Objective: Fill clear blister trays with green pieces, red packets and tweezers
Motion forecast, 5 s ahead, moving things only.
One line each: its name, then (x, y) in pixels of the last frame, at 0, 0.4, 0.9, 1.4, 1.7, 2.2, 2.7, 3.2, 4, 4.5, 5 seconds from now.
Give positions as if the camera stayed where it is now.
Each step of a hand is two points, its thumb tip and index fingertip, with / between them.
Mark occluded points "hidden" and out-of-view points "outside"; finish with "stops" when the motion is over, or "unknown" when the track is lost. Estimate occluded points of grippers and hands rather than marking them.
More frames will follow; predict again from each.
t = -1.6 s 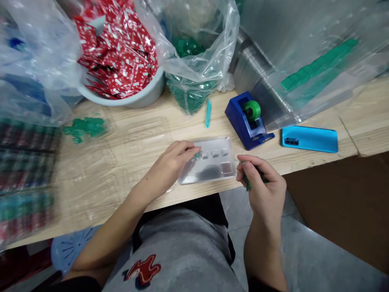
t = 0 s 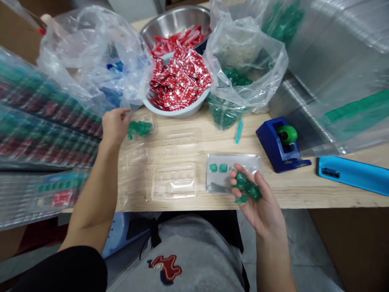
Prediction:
handful of green pieces: (248, 187) (252, 179) (263, 198) (248, 217) (249, 226) (260, 233) (250, 215) (281, 214) (281, 212) (279, 209) (261, 201)
green square piece: (241, 200) (212, 215) (213, 217) (214, 219) (214, 221) (232, 212) (234, 206) (238, 172) (232, 168) (233, 170) (235, 170)
left hand: (133, 112)/(130, 115) (201, 158)/(206, 156) (183, 219)/(194, 210) (191, 217)/(202, 214) (209, 222)/(216, 210) (225, 215)/(236, 206) (227, 203)/(235, 203) (239, 173)/(240, 172) (235, 172)/(233, 166) (234, 173)/(234, 168) (243, 181)/(253, 173)
right hand: (255, 169)/(237, 167) (256, 162)/(246, 159) (264, 186)/(257, 179) (246, 206)/(242, 197) (229, 217)/(228, 210) (235, 218)/(234, 215) (236, 201)/(233, 204) (275, 199)/(271, 195) (275, 197)/(270, 193) (270, 195)/(265, 191) (275, 185)/(250, 179)

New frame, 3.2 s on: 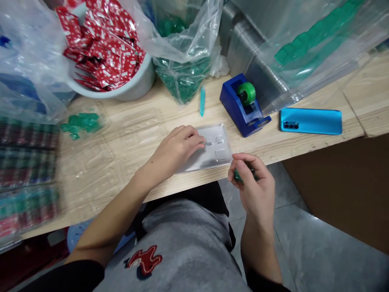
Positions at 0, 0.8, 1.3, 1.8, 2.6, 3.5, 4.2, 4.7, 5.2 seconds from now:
handful of green pieces: (242, 174) (243, 171) (241, 169) (223, 166) (229, 169) (224, 176) (220, 183) (216, 187) (234, 157)
green square piece: hidden hidden hidden hidden hidden (200, 166) (195, 169) (197, 192) (211, 151)
left hand: (203, 144)/(205, 143) (199, 144)/(198, 139) (200, 146)/(200, 141) (204, 151)/(213, 140) (206, 162)/(210, 165) (94, 124)/(103, 111) (187, 174)/(198, 163) (194, 195)/(190, 196) (207, 148)/(208, 144)
right hand: (236, 160)/(232, 158) (236, 159)/(232, 156) (232, 158)/(228, 156) (233, 146)/(211, 147) (216, 165)/(213, 156) (205, 169)/(202, 163) (201, 176)/(196, 161) (192, 201)/(203, 193) (215, 149)/(218, 155)

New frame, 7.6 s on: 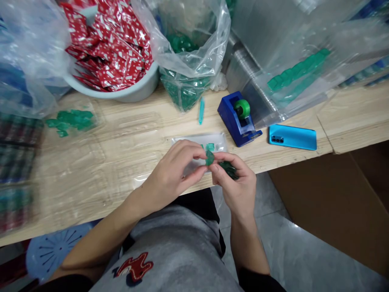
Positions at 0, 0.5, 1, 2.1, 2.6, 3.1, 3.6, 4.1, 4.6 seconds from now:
handful of green pieces: (229, 169) (228, 176) (232, 171) (257, 169) (252, 164) (250, 165) (235, 152) hidden hidden
green square piece: (209, 158) (209, 160) (208, 162) (222, 145) (223, 148) (220, 145) stops
left hand: (205, 165)/(208, 161) (205, 164)/(210, 163) (200, 163)/(199, 166) (225, 151)/(225, 145) (221, 150)/(224, 148) (202, 179)/(201, 176) (189, 151)/(194, 145) (184, 154)/(184, 149) (190, 153)/(191, 145)
right hand: (208, 164)/(210, 157) (211, 166)/(206, 155) (214, 159)/(208, 164) (247, 156)/(243, 153) (241, 152)/(237, 149) (259, 152)/(253, 150) (222, 147)/(220, 139) (211, 148)/(207, 143) (205, 151)/(202, 145)

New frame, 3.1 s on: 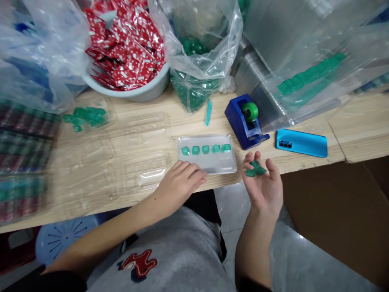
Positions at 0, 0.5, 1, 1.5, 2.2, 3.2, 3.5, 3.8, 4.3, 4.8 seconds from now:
clear blister tray: (207, 155) (205, 155) (204, 153) (202, 151) (205, 149) (189, 146) (114, 69) (116, 71) stops
handful of green pieces: (255, 169) (241, 155) hidden hidden (248, 158) (234, 168) (219, 168) (223, 161) (209, 155) (211, 159)
green square piece: (196, 150) (196, 150) (196, 150) (196, 150) (196, 150) (176, 138) (98, 64) (102, 67) (107, 72) (107, 72)
green square piece: (206, 149) (206, 149) (206, 149) (206, 149) (206, 149) (189, 136) (117, 64) (115, 65) (118, 69) (118, 69)
green square piece: (216, 148) (216, 148) (216, 148) (216, 148) (216, 148) (202, 135) (134, 66) (126, 62) stops
green square piece: (226, 148) (226, 148) (226, 148) (226, 148) (226, 148) (217, 133) (150, 65) (137, 60) stops
green square piece: hidden hidden hidden hidden hidden hidden hidden hidden (200, 166) (192, 156)
left hand: (206, 180)/(206, 177) (194, 151)/(199, 146) (190, 154)/(190, 149) (195, 154)/(197, 146) (209, 169)/(208, 172) (192, 164)/(200, 164) (123, 98)/(133, 96) (138, 95)/(135, 83) (204, 172)/(210, 159) (191, 163)/(193, 152)
right hand: (265, 157)/(260, 154) (227, 150)/(226, 141) (217, 150)/(212, 145) (210, 153)/(207, 147) (234, 151)/(231, 145) (228, 150)/(220, 144) (214, 149)/(207, 142) (224, 142)/(216, 141) (229, 137)/(204, 134) (198, 155)/(197, 155)

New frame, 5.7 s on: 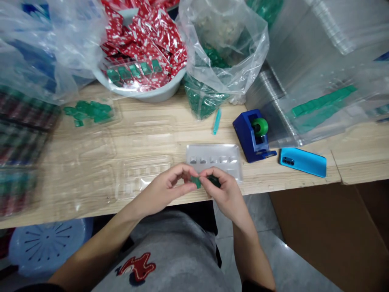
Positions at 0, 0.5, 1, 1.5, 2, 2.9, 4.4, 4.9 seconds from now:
handful of green pieces: (213, 180) (217, 170) (221, 160) (215, 170) (219, 170) hidden hidden hidden
green square piece: (196, 181) (194, 159) (194, 159) hidden hidden hidden hidden hidden
green square piece: hidden hidden hidden (212, 172) (207, 169) (204, 159) stops
green square piece: hidden hidden hidden hidden hidden (240, 161) (214, 154) (216, 148)
left hand: (194, 184)/(196, 178) (192, 154)/(193, 154) (195, 161)/(197, 159) (213, 176)/(218, 165) (209, 174)/(210, 167) (205, 162)/(204, 159) (211, 159)/(210, 157) (214, 149)/(219, 145)
right hand: (198, 177)/(198, 180) (200, 154)/(195, 160) (221, 163)/(217, 144) (218, 171)/(211, 151) (210, 171)/(210, 164) (237, 166)/(240, 150) (233, 162)/(231, 157) (233, 161)/(228, 153)

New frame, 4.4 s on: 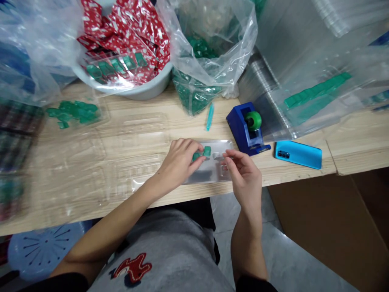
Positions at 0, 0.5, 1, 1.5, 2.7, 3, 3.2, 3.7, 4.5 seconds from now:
handful of green pieces: hidden hidden hidden hidden hidden hidden hidden (212, 150) (213, 163)
green square piece: hidden hidden hidden hidden hidden hidden hidden (192, 133) (197, 156)
left hand: (204, 156)/(202, 153) (206, 146)/(212, 141) (209, 157)/(214, 154) (211, 159)/(219, 153) (215, 157)/(219, 154) (214, 157)/(219, 153) (206, 154)/(214, 147) (184, 139)/(188, 125) (191, 164)/(196, 156)

